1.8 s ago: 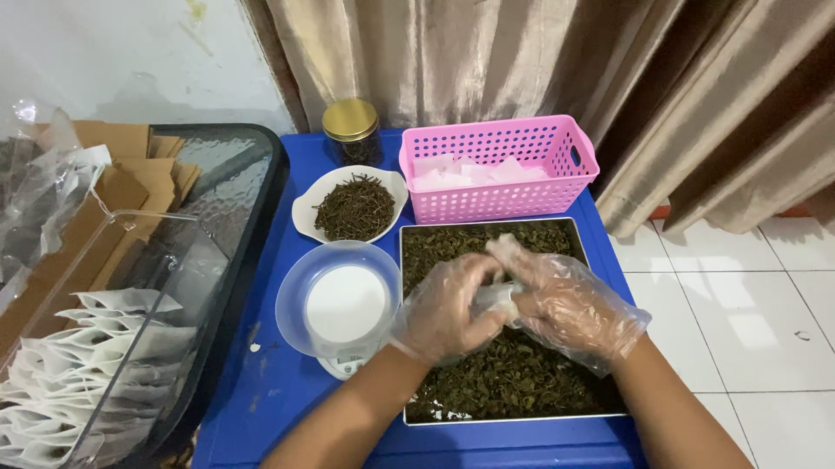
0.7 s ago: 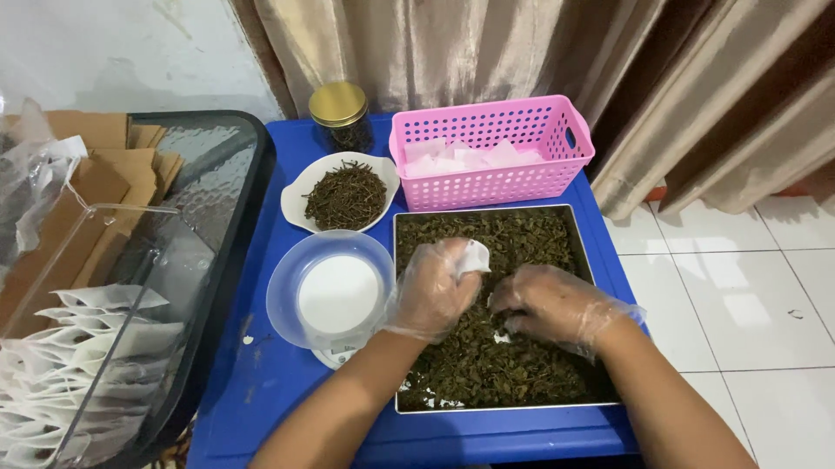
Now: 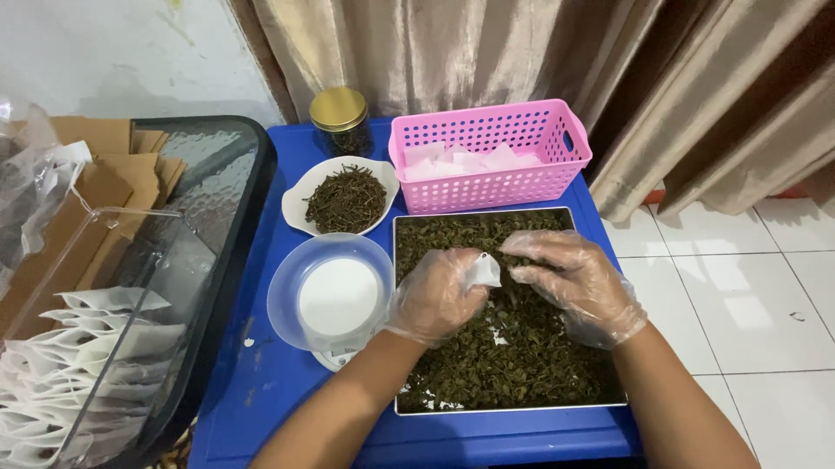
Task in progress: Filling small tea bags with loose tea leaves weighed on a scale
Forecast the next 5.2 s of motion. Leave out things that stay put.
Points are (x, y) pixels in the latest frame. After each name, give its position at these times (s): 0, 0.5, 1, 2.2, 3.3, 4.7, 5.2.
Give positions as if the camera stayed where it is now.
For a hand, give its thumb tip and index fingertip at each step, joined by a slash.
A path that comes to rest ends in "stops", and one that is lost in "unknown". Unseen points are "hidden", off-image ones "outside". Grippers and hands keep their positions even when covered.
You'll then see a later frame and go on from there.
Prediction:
small white tea bag: (483, 271) (483, 271) (488, 279) (461, 249) (481, 270) stops
left hand: (484, 285)/(482, 274) (490, 288)/(486, 268) (498, 297)/(493, 272) (478, 256)/(469, 242) (484, 285)/(484, 260) (490, 295)/(488, 269) (490, 289)/(489, 262)
right hand: (516, 274)/(503, 253) (514, 273)/(511, 250) (512, 279)/(508, 266) (512, 295)/(495, 275) (520, 274)/(524, 251) (517, 271)/(501, 271) (500, 295)/(493, 274)

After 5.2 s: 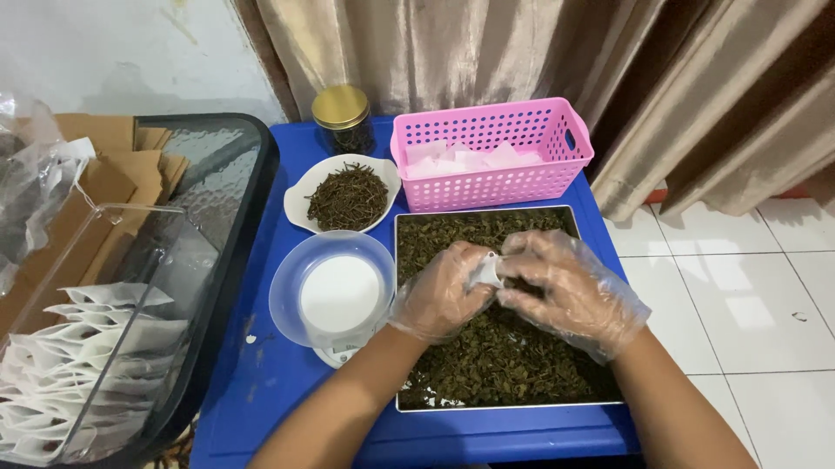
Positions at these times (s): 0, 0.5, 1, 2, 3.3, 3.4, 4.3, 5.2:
small white tea bag: (487, 271) (489, 266) (488, 267) (486, 271) (488, 274) (488, 274) (488, 272) (459, 254)
left hand: (492, 287)/(491, 260) (503, 284)/(495, 260) (494, 277)/(496, 257) (478, 280)/(493, 257) (473, 287)/(493, 265) (477, 285)/(496, 264) (479, 284)/(498, 261) (468, 264)/(475, 247)
right hand: (502, 292)/(495, 271) (508, 270)/(498, 258) (507, 272)/(502, 261) (520, 271)/(520, 250) (523, 274)/(515, 258) (517, 271)/(515, 258) (510, 268)/(502, 261) (510, 282)/(507, 271)

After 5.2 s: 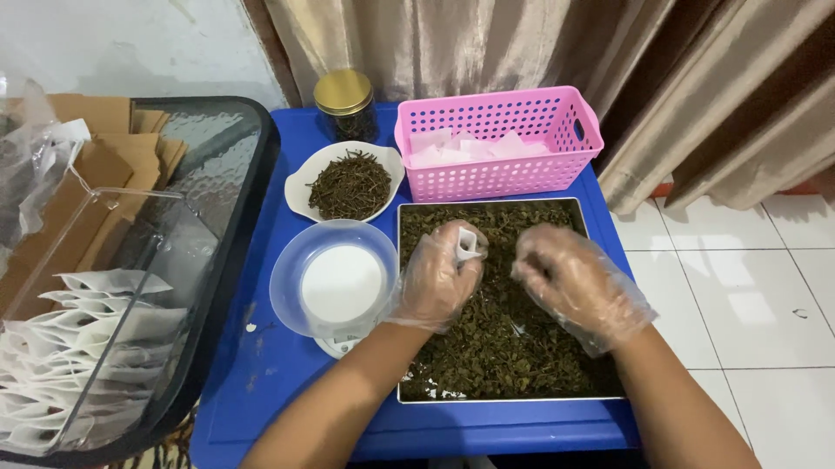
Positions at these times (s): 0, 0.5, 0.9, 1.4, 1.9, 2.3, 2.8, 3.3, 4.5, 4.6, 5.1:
small white tea bag: (466, 245) (476, 253) (488, 264) (493, 269) (491, 271) (493, 267) (489, 268) (503, 254) (501, 252) (495, 255) (494, 260)
left hand: (475, 256)/(483, 239) (484, 264)/(494, 236) (488, 273)/(496, 259) (495, 279)/(496, 265) (496, 285)/(498, 259) (495, 283)/(503, 256) (513, 282)/(517, 252) (498, 273)/(506, 255) (488, 258)/(490, 251) (495, 268)/(499, 249) (497, 277)/(505, 245)
right hand: (517, 275)/(515, 264) (511, 295)/(502, 284) (515, 270)/(513, 256) (505, 271)/(506, 248) (509, 273)/(505, 265) (520, 264)/(511, 256) (496, 293)/(489, 267) (514, 250)/(517, 251) (512, 262)/(511, 255) (518, 263)/(515, 257) (497, 276)/(502, 261)

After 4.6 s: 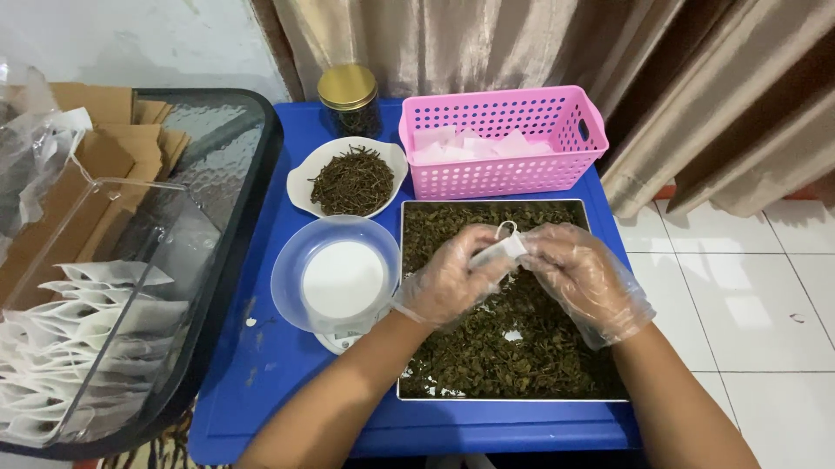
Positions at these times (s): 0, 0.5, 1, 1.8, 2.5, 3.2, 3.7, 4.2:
small white tea bag: (500, 253) (499, 258) (517, 254) (309, 278) stops
left hand: (501, 266)/(504, 247) (502, 274)/(510, 243) (505, 302)/(511, 269) (509, 309)/(500, 304) (483, 310)/(479, 312) (489, 304)/(484, 309) (490, 305)/(484, 313) (503, 303)/(495, 307)
right hand: (523, 261)/(520, 255) (502, 274)/(508, 258) (514, 247)/(522, 245) (344, 266)/(339, 247) (495, 289)/(507, 290) (498, 291)/(512, 287) (500, 289)/(513, 295) (505, 283)/(511, 301)

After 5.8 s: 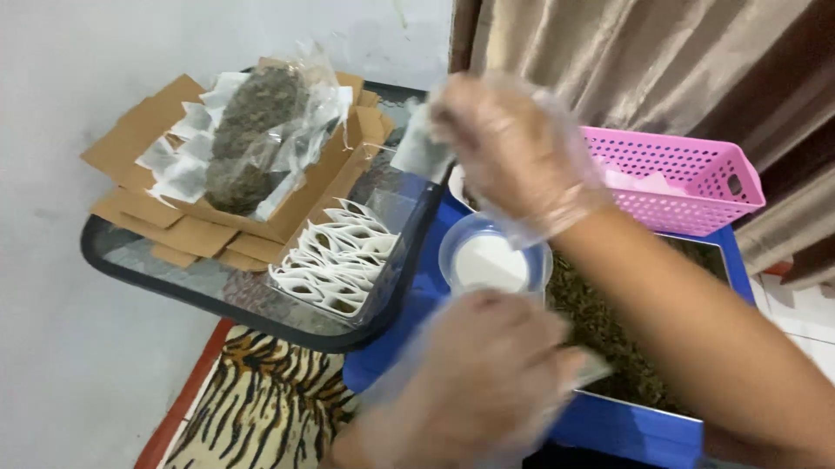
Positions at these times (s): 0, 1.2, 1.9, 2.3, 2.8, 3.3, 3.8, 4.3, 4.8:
left hand: (578, 364)/(575, 368) (369, 315)/(293, 240) (374, 314)/(285, 248) (375, 312)/(284, 233) (376, 308)/(325, 257) (384, 336)/(348, 303) (616, 408)/(623, 373) (621, 422)/(629, 379) (609, 429)/(624, 383)
right hand: (449, 119)/(431, 141) (292, 252)/(359, 252) (288, 220)/(333, 235) (283, 218)/(340, 225) (303, 224)/(346, 220) (381, 270)/(380, 208) (648, 334)/(633, 307) (674, 195)/(681, 193) (674, 182)/(670, 175)

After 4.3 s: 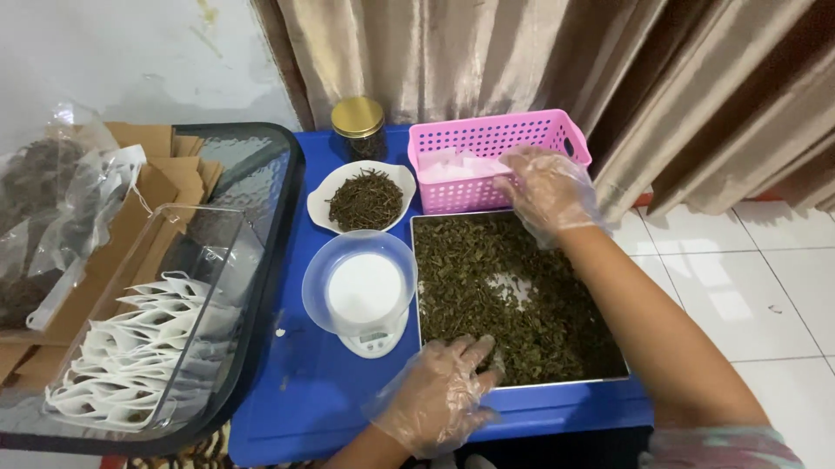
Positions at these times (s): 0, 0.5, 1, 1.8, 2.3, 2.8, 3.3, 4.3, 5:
small white tea bag: hidden hidden hidden (473, 136) (476, 253) (503, 259) (492, 231) (494, 243) (489, 248)
left hand: (495, 418)/(498, 370) (488, 427)/(501, 372) (493, 387)/(508, 355) (492, 390)/(505, 352) (472, 266)/(479, 269) (512, 270)/(500, 269) (502, 258)/(501, 255) (494, 261)/(488, 274) (495, 265)/(492, 274)
right hand: (499, 180)/(509, 175) (503, 165)/(503, 157) (431, 175)/(429, 178) (487, 132)/(483, 119) (494, 260)/(487, 250) (512, 260)/(502, 251) (507, 258)/(510, 253) (495, 273)/(494, 269) (496, 263)/(498, 266)

